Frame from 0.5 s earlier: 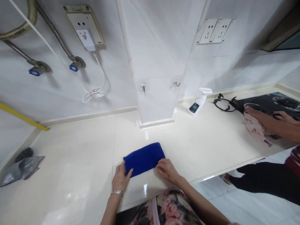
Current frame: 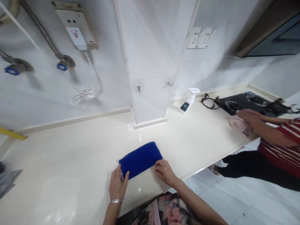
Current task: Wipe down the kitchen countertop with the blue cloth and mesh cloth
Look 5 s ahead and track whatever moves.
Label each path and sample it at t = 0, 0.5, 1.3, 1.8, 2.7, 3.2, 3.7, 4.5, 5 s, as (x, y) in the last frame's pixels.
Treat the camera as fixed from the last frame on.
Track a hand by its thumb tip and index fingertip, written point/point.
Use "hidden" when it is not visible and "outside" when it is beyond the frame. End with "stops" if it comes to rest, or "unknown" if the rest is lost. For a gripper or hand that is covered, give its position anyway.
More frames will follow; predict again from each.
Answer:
blue cloth: (141, 160) (140, 159) (136, 160) (145, 156) (141, 155) (143, 152) (143, 154) (145, 161) (140, 160)

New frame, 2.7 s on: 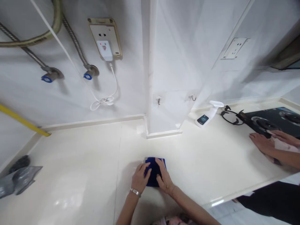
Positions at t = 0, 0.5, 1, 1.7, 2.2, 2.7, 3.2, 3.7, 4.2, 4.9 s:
blue cloth: (154, 171) (156, 170) (158, 172) (159, 174) (153, 173) (155, 170) (194, 145) (158, 148) (182, 147) (136, 133)
left hand: (149, 169)/(149, 163) (158, 165)/(159, 163) (137, 178)/(137, 178) unknown
right hand: (158, 175)/(156, 160) (161, 168)/(158, 157) (159, 178)/(151, 170) (157, 180)/(154, 169) (154, 178)/(148, 167) (148, 184)/(146, 168) (186, 145)/(192, 138) (151, 154)/(156, 141) (176, 152)/(179, 143) (130, 141)/(133, 130)

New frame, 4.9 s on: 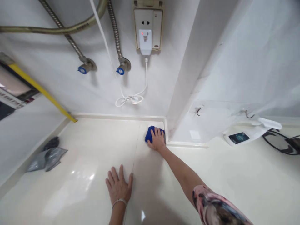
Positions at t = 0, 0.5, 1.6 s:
blue cloth: (154, 135) (186, 157) (153, 127)
right hand: (147, 142)/(151, 131) (183, 164)/(183, 152) (148, 130)/(155, 123)

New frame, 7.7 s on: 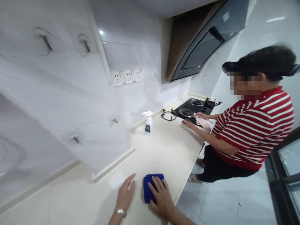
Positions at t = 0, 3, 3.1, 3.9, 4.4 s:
blue cloth: (153, 187) (144, 164) (143, 175) (174, 151) outside
right hand: (151, 202)/(148, 184) (141, 173)/(139, 162) (140, 186)/(137, 173) (172, 154)/(174, 148) outside

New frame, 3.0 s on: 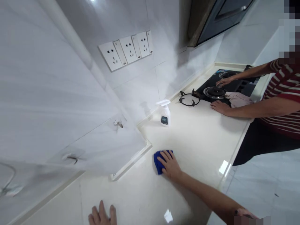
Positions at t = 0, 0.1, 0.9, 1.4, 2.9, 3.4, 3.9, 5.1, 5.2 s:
blue cloth: (163, 161) (163, 174) (199, 146) outside outside outside outside outside outside
right hand: (161, 171)/(157, 159) (161, 186)/(156, 171) (196, 150)/(198, 141) outside outside outside outside outside outside

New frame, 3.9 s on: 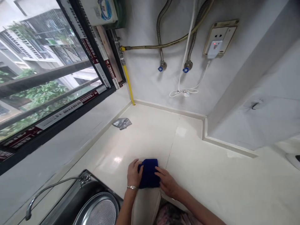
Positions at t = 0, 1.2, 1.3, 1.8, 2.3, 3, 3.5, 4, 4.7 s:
blue cloth: (149, 173) (160, 172) (160, 171) (179, 170) (183, 167) (183, 167) (181, 166) (185, 168) (184, 171)
left hand: (141, 166)/(142, 163) (146, 165)/(145, 164) (148, 163)/(145, 162) (167, 163)/(162, 153) (168, 156)/(165, 150) (166, 173)/(169, 169) (166, 172)/(167, 172) (167, 162)/(168, 159) (165, 166)/(167, 162)
right hand: (162, 183)/(154, 174) (174, 167)/(170, 165) (176, 166)/(173, 165) (200, 166)/(196, 166) (204, 167)/(201, 169) (208, 178)/(207, 168) (205, 185)/(200, 177) (209, 172)/(203, 167) (210, 170)/(205, 167)

